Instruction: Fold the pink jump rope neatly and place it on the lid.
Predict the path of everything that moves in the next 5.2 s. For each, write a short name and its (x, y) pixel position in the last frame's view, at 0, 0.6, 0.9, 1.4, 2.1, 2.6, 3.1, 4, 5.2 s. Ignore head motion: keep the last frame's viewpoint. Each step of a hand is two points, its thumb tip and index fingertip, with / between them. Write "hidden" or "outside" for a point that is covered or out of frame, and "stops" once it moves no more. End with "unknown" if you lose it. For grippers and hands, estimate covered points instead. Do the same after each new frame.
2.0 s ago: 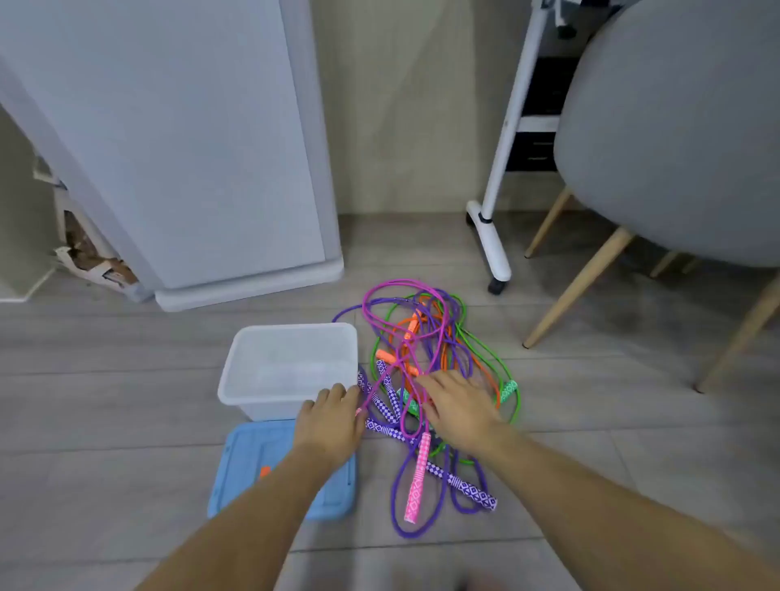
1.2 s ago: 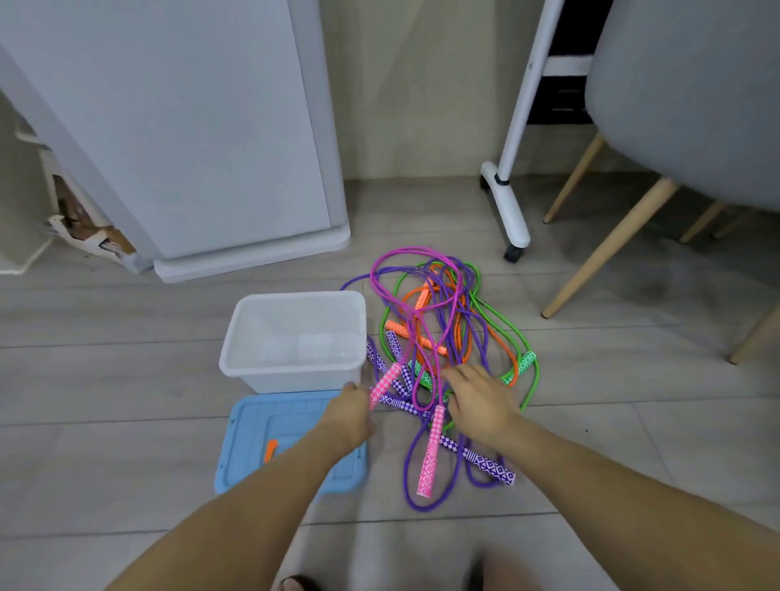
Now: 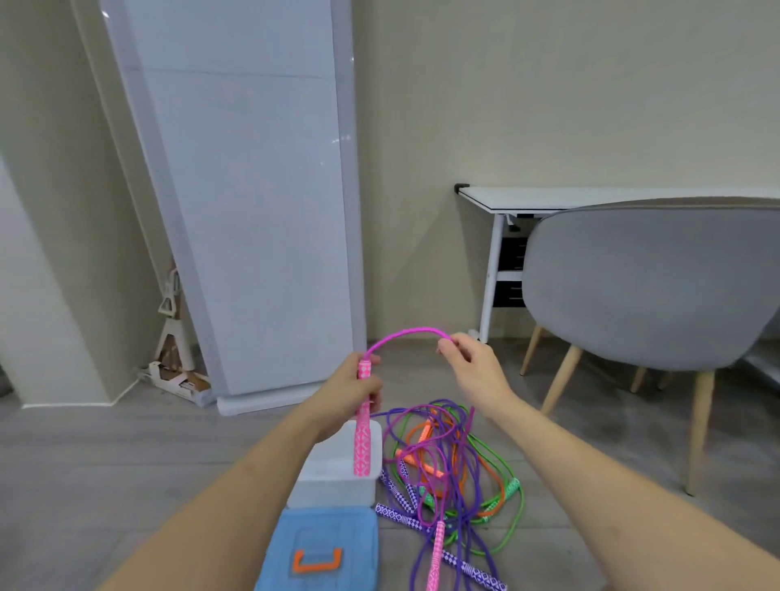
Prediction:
pink jump rope: (412, 330) (416, 346) (416, 335) (402, 283) (400, 350) (370, 368) (377, 381) (399, 379) (371, 340)
left hand: (376, 387)/(379, 367) (356, 344)/(370, 356) (353, 350)/(372, 357) (368, 348)/(383, 350) (402, 352)/(415, 359) (349, 329)/(361, 333) (378, 352)/(390, 359) (403, 363)/(408, 372) (370, 342)/(379, 352)
right hand: (443, 342)/(440, 357) (470, 361)/(473, 376) (488, 345)/(481, 358) (439, 337)/(437, 327) (410, 362)/(419, 356) (443, 391)/(441, 390) (446, 365)/(443, 368) (417, 370)/(422, 368) (456, 361)/(461, 373)

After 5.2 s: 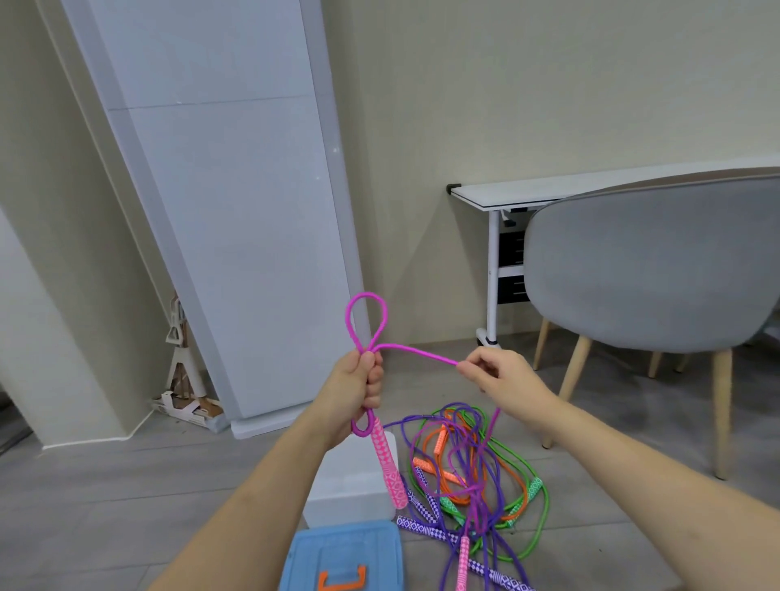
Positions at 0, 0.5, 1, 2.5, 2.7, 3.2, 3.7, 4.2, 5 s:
pink jump rope: (372, 353) (352, 345) (375, 348) (330, 362) (336, 372) (367, 386) (398, 397) (373, 373) (333, 357)
left hand: (370, 356)/(379, 366) (351, 350)/(362, 355) (374, 356)/(389, 359) (322, 342)/(332, 342) (327, 340)/(337, 342) (363, 354)/(378, 366) (402, 366)/(412, 384) (382, 355)/(374, 372) (329, 334)/(335, 352)
right hand: (458, 366)/(465, 378) (469, 355)/(459, 356) (414, 355)/(415, 350) (468, 382)/(461, 396) (479, 388)/(480, 400) (435, 363)/(434, 372) (414, 364)/(413, 371) (439, 370)/(443, 383) (465, 345)/(454, 357)

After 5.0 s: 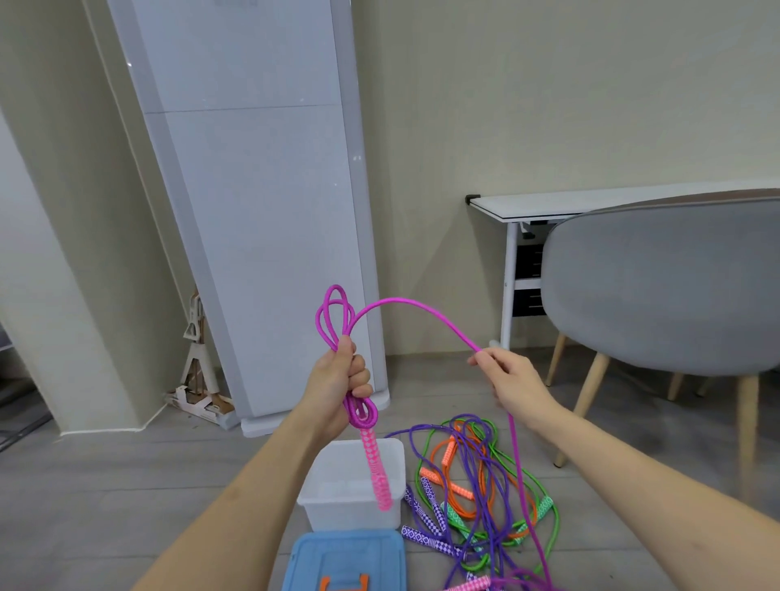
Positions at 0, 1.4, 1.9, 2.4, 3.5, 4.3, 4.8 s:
pink jump rope: (349, 359) (394, 375) (335, 361) (363, 388) (396, 400) (346, 371) (367, 370)
left hand: (347, 336)/(352, 354) (396, 361)/(409, 368) (328, 340)/(340, 346) (373, 370)/(376, 385) (418, 394)/(411, 408) (353, 355)/(347, 372) (376, 353)/(369, 372)
right hand: (481, 354)/(470, 366) (418, 371)/(399, 370) (429, 397)/(425, 416) (435, 384)/(434, 398) (426, 392)/(445, 391) (477, 351)/(466, 358) (429, 359)/(425, 352)

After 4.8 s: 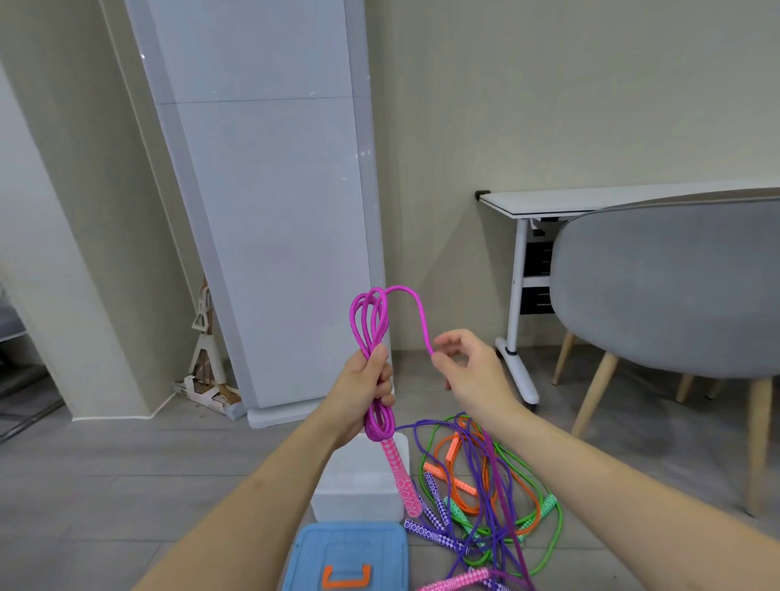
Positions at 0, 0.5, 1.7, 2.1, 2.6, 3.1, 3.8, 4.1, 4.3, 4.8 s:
pink jump rope: (374, 363) (389, 366) (333, 363) (374, 388) (399, 396) (403, 393) (354, 364) (367, 371) (373, 372) (392, 370)
left hand: (384, 347)/(377, 365) (396, 348)/(399, 361) (340, 338)/(346, 356) (386, 369)/(390, 387) (410, 376)/(425, 397) (421, 372)/(423, 391) (370, 344)/(366, 359) (383, 354)/(378, 376) (390, 353)/(386, 375) (403, 351)/(411, 362)
right hand: (437, 353)/(432, 346) (422, 368)/(403, 355) (479, 385)/(473, 396) (447, 371)/(441, 380) (428, 374)/(422, 381) (432, 368)/(429, 372) (472, 360)/(483, 377) (468, 361)/(446, 355) (451, 358)/(437, 346) (412, 366)/(426, 361)

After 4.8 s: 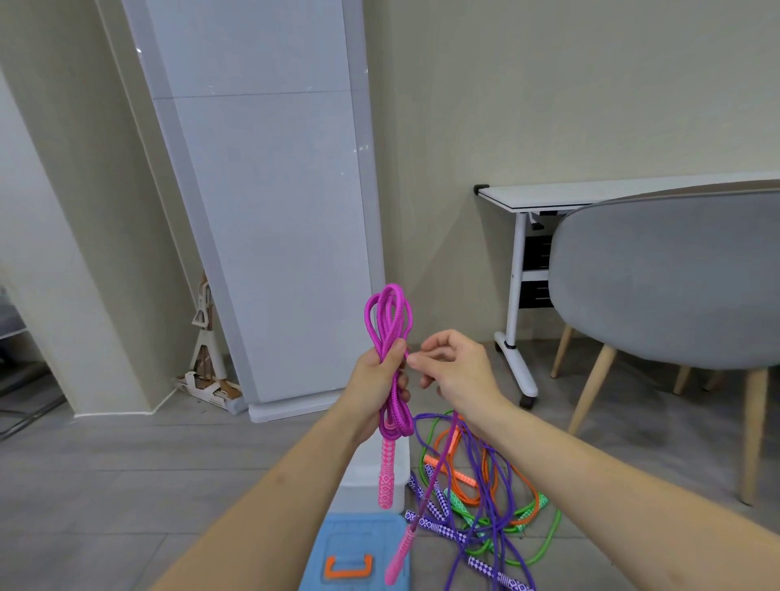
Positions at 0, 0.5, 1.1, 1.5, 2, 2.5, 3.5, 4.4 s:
pink jump rope: (392, 363) (365, 349) (347, 347) (313, 346) (356, 371) (379, 376) (377, 378) (422, 443)
left hand: (404, 344)/(411, 355) (364, 328)/(378, 341) (348, 322)/(355, 337) (319, 321)/(323, 333) (370, 347)/(373, 365) (392, 354)/(398, 369) (392, 370)/(393, 380) (417, 453)/(414, 443)
right hand: (412, 359)/(426, 354) (427, 378)/(426, 384) (439, 401)/(428, 410) (461, 410)/(448, 420) (441, 402)/(432, 415) (429, 390)/(435, 397) (451, 364)/(449, 370) (421, 385)/(431, 398)

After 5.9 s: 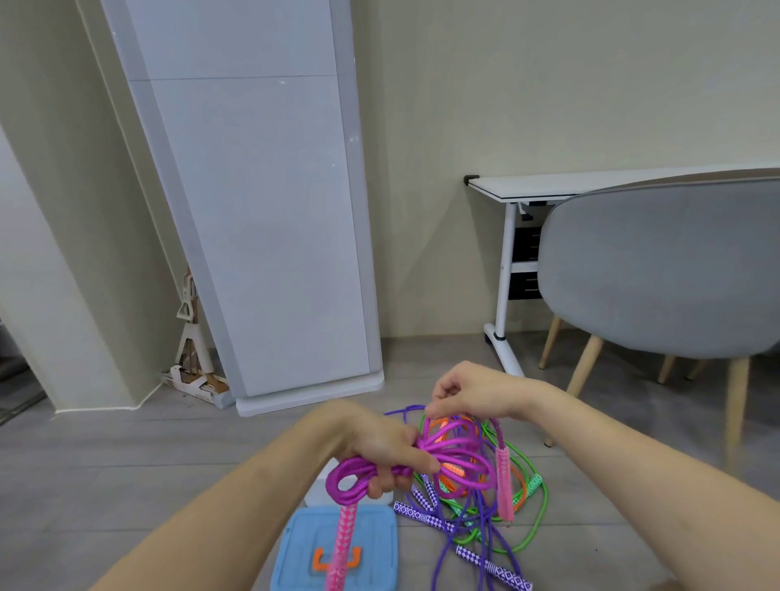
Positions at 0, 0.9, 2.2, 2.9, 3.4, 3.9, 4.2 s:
pink jump rope: (414, 463) (389, 349) (393, 346) (376, 350) (397, 349) (383, 344) (390, 350)
left hand: (438, 471)/(424, 474) (380, 311)/(399, 348) (377, 317)/(406, 350) (358, 330)/(366, 349) (381, 324)/(387, 347) (363, 318)/(380, 337) (369, 321)/(391, 340)
right hand: (424, 414)/(441, 419) (417, 348)/(419, 365) (401, 367)/(411, 382) (387, 376)/(406, 388) (416, 375)/(424, 389) (446, 366)/(444, 363) (437, 326)/(442, 311)

